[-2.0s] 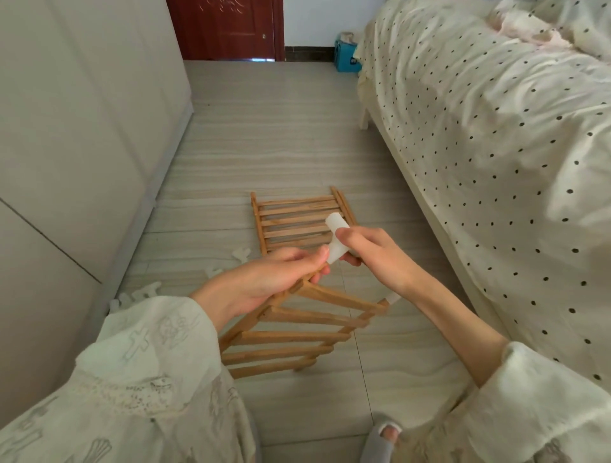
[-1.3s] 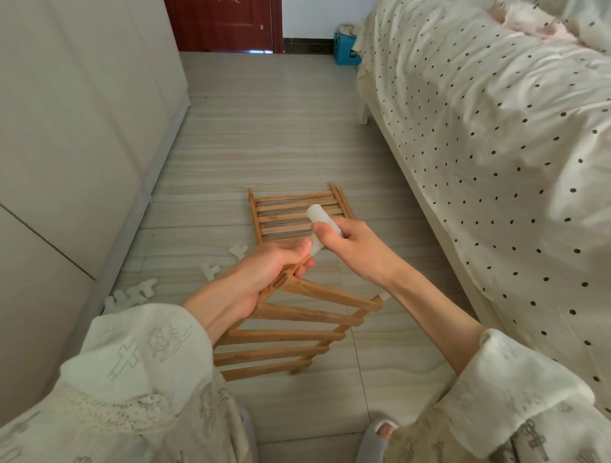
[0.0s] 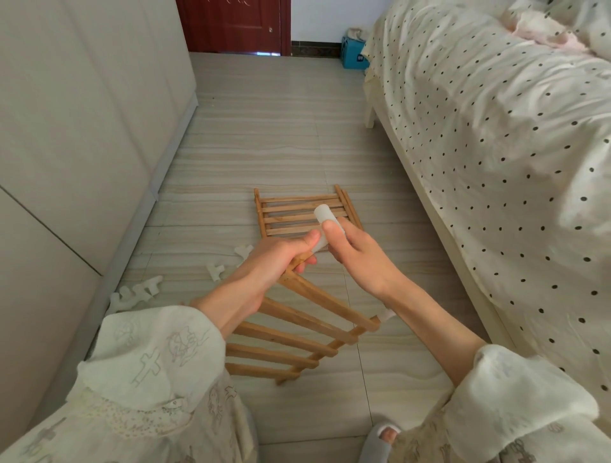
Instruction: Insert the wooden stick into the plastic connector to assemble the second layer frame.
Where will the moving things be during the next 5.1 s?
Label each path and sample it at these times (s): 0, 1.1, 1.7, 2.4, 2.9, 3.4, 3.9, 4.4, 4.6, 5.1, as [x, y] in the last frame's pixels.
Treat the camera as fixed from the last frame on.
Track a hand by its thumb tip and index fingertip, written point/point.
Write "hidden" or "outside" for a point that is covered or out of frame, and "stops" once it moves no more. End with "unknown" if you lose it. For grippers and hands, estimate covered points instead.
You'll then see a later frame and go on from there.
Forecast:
slatted wooden shelf panel: [286, 329] [318, 326] [357, 302] [350, 315] [362, 332] [369, 338] [367, 350] [328, 304] [321, 311] [334, 338]
dark wooden stick: hidden [225, 292] [260, 282] [252, 310] [265, 342] [269, 349] [265, 366] [256, 353] [253, 348] [245, 337]
white three-way plastic connector: [326, 223] [250, 206] [277, 211] [273, 232] [275, 235] [271, 240] [269, 256] [270, 232] [281, 239] [265, 309]
white three-way plastic connector: [386, 316] hidden [255, 328] [243, 376] [269, 446] [280, 454] outside [260, 425] [254, 408] [240, 371]
left hand: [322, 228]/[322, 263] [272, 206]/[282, 213] [284, 213]/[274, 187] [295, 235]/[285, 220] [297, 236]/[290, 236] [291, 240]/[289, 235] [294, 257]/[279, 251] [298, 233]/[280, 220] [306, 244]/[299, 238] [298, 292]/[297, 305]
right hand: [321, 217]/[324, 247] [311, 247]/[308, 232] [335, 236]/[344, 223] [334, 244]/[338, 237] [335, 238]/[342, 233] [336, 234]/[323, 219] [328, 246]/[314, 232] [321, 264]/[325, 244] [318, 273]/[311, 258] [310, 297]/[303, 294]

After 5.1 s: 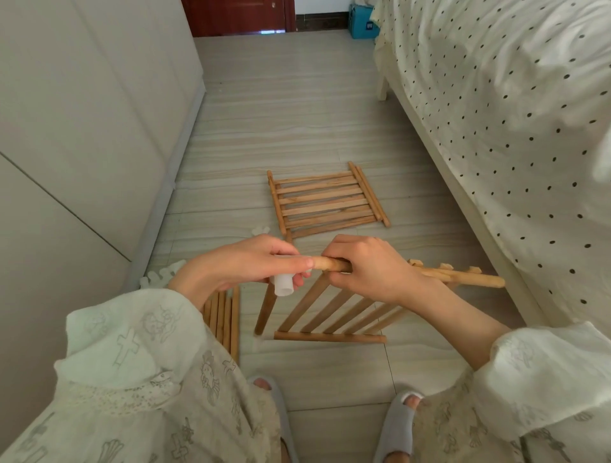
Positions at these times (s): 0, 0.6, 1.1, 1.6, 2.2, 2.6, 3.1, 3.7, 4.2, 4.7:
slatted wooden shelf panel: [353, 305] [339, 315] [358, 299] [361, 308] [362, 312] [362, 314] [362, 308] [367, 279] [360, 294] [350, 306]
dark wooden stick: [267, 307] [250, 315] [261, 302] [273, 322] [273, 325] [276, 327] [280, 327] [274, 280] [271, 296] [263, 296]
white three-way plastic connector: [284, 279] [247, 290] [252, 273] [263, 288] [273, 288] [266, 308] [269, 307] [284, 248] [275, 266] [268, 278]
white three-way plastic connector: [264, 339] [254, 336] [271, 330] [282, 347] [282, 350] [285, 350] [287, 341] [272, 315] [282, 322] [273, 314]
left hand: [315, 261]/[316, 274] [275, 278]/[282, 286] [276, 252]/[278, 267] [277, 308]/[280, 285] [291, 286]/[291, 297] [292, 291]/[294, 302] [292, 303]/[293, 299] [314, 229]/[316, 237] [291, 238]/[293, 251] [265, 242]/[277, 257]
right hand: [328, 267]/[321, 265] [293, 282]/[289, 280] [297, 269]/[295, 266] [294, 280]/[287, 271] [293, 288]/[295, 281] [294, 294]/[295, 287] [298, 294]/[298, 287] [318, 250]/[315, 239] [292, 273]/[303, 269] [275, 280]/[288, 278]

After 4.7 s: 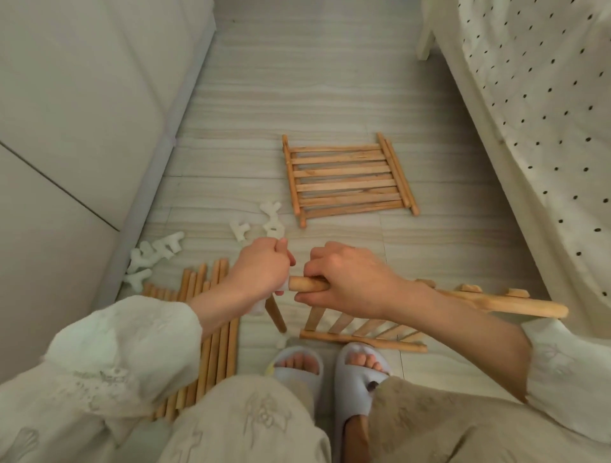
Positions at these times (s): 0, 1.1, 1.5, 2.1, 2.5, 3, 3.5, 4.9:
slatted wooden shelf panel: [377, 323] [383, 321] [378, 302] [365, 296] [370, 287] [370, 287] [370, 287] [361, 254]
dark wooden stick: [274, 311] [277, 306] [276, 296] [286, 279] [286, 269] [276, 266] [257, 222] [269, 232]
white three-way plastic connector: [282, 286] [286, 287] [277, 265] [298, 258] [296, 201] [323, 239] [352, 280] [352, 280]
white three-way plastic connector: [286, 337] [288, 334] [284, 329] [277, 311] [274, 300] [269, 286] stops
white three-way plastic connector: [162, 248] [162, 248] [162, 248] [162, 248] [162, 248] [162, 248] [158, 247] [250, 172]
left hand: [280, 236]/[294, 256] [280, 229]/[292, 254] [268, 251]/[287, 271] [275, 259]/[282, 270] [273, 252]/[289, 274] [264, 244]/[289, 261] [173, 263]/[161, 238] [253, 172]/[259, 158]
right hand: [291, 292]/[308, 289] [294, 278]/[308, 282] [295, 243]/[302, 236] [257, 241]/[270, 234] [271, 199]/[277, 199] [262, 245]/[270, 232] [246, 196]/[266, 194] [287, 203]/[301, 204]

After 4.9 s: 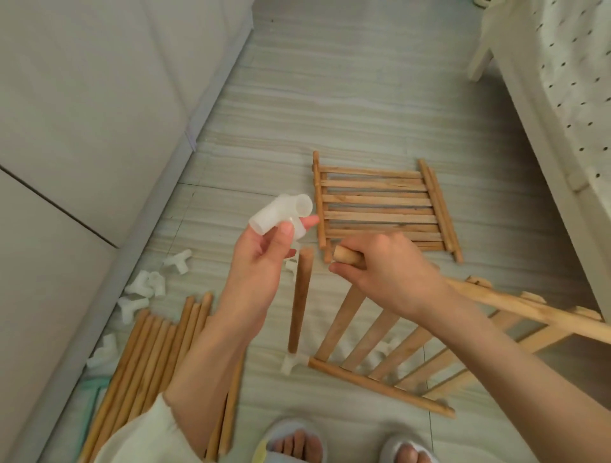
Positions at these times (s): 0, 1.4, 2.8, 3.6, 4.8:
slatted wooden shelf panel: [415, 339] [422, 359] [424, 410] [428, 441] [424, 416]
dark wooden stick: [300, 301] [300, 349] [290, 397] [305, 443] [311, 403]
white three-way plastic connector: [293, 362] [295, 402] [295, 419] [300, 423] [303, 411]
white three-way plastic connector: [283, 214] [333, 282] [334, 412] hidden [364, 427]
left hand: [289, 220]/[298, 200] [343, 277]/[339, 255] [324, 370]/[309, 367] [323, 398]/[348, 407] [363, 284]/[386, 296]
right hand: [326, 262]/[347, 268] [340, 272]/[343, 258] [325, 357]/[336, 337] [333, 394]/[344, 405] [365, 369]/[390, 355]

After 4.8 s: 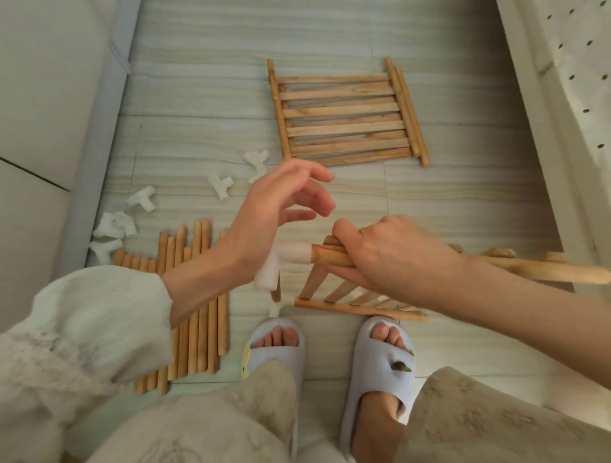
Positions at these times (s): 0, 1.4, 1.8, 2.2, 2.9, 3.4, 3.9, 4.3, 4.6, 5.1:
slatted wooden shelf panel: [382, 291] [348, 140] [350, 162] [352, 180] [355, 206] [349, 218] [346, 215] [355, 218] [360, 223] [361, 224]
dark wooden stick: [276, 289] [309, 241] [321, 258] [331, 272] [346, 295] [352, 293] [353, 293] [357, 297] [354, 289] [355, 289]
white three-way plastic connector: [363, 247] [363, 247] [359, 256] [407, 234] [455, 197] [447, 197] [426, 153] [325, 118] [305, 113] [295, 118]
white three-way plastic connector: [280, 305] [400, 270] [411, 279] [420, 288] [435, 302] [425, 287] [421, 274] [421, 281] stops
white three-way plastic connector: [282, 260] [211, 197] [226, 221] [240, 243] [261, 276] [278, 293] [277, 304] [284, 307] [283, 293] [285, 293]
left hand: [309, 173]/[334, 183] [213, 185]/[235, 178] unknown
right hand: [320, 253]/[346, 242] [409, 223]/[411, 207] [363, 253]/[374, 233] [399, 232]/[403, 228] [452, 196]/[442, 198] [438, 191]/[429, 194] [422, 158]/[429, 146] [324, 124]/[322, 109] [304, 120]/[302, 107] [296, 125]/[290, 110]

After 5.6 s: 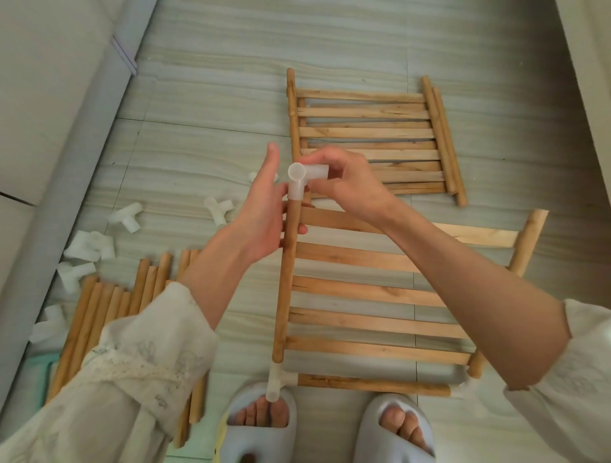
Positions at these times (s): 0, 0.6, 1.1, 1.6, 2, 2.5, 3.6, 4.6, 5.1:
slatted wooden shelf panel: [384, 293] [386, 295] [380, 285] [380, 282] [386, 283] [391, 286] [394, 298] [394, 298] [395, 286]
dark wooden stick: [374, 385] [375, 389] [372, 380] [372, 372] [380, 372] [382, 378] stops
white three-way plastic connector: [467, 391] [469, 395] [459, 385] [457, 373] [472, 374] [475, 382] [470, 390] stops
white three-way plastic connector: [279, 380] [277, 384] [278, 373] [280, 367] [286, 366] [294, 366] [284, 372] stops
white three-way plastic connector: [219, 209] [219, 209] [219, 209] [230, 186] [331, 142] [339, 164] [335, 165] [367, 159] [383, 185]
light wooden stick: hidden hidden hidden hidden hidden hidden [173, 338] [365, 128] [396, 155]
left hand: [277, 147]/[325, 192] [299, 165]/[315, 188] [217, 232]/[209, 212] [225, 189]/[220, 175] [325, 143]/[340, 122] [324, 175]/[318, 158] [210, 254]/[193, 250] [261, 116]/[274, 115] [294, 144]/[309, 155]
right hand: [309, 187]/[299, 168] [310, 189]/[294, 163] [296, 204]/[299, 160] [310, 180]/[318, 155] [350, 133]/[316, 163] [351, 148]/[322, 172] [353, 152]/[327, 176] [376, 162]/[353, 173] [371, 176]/[375, 163]

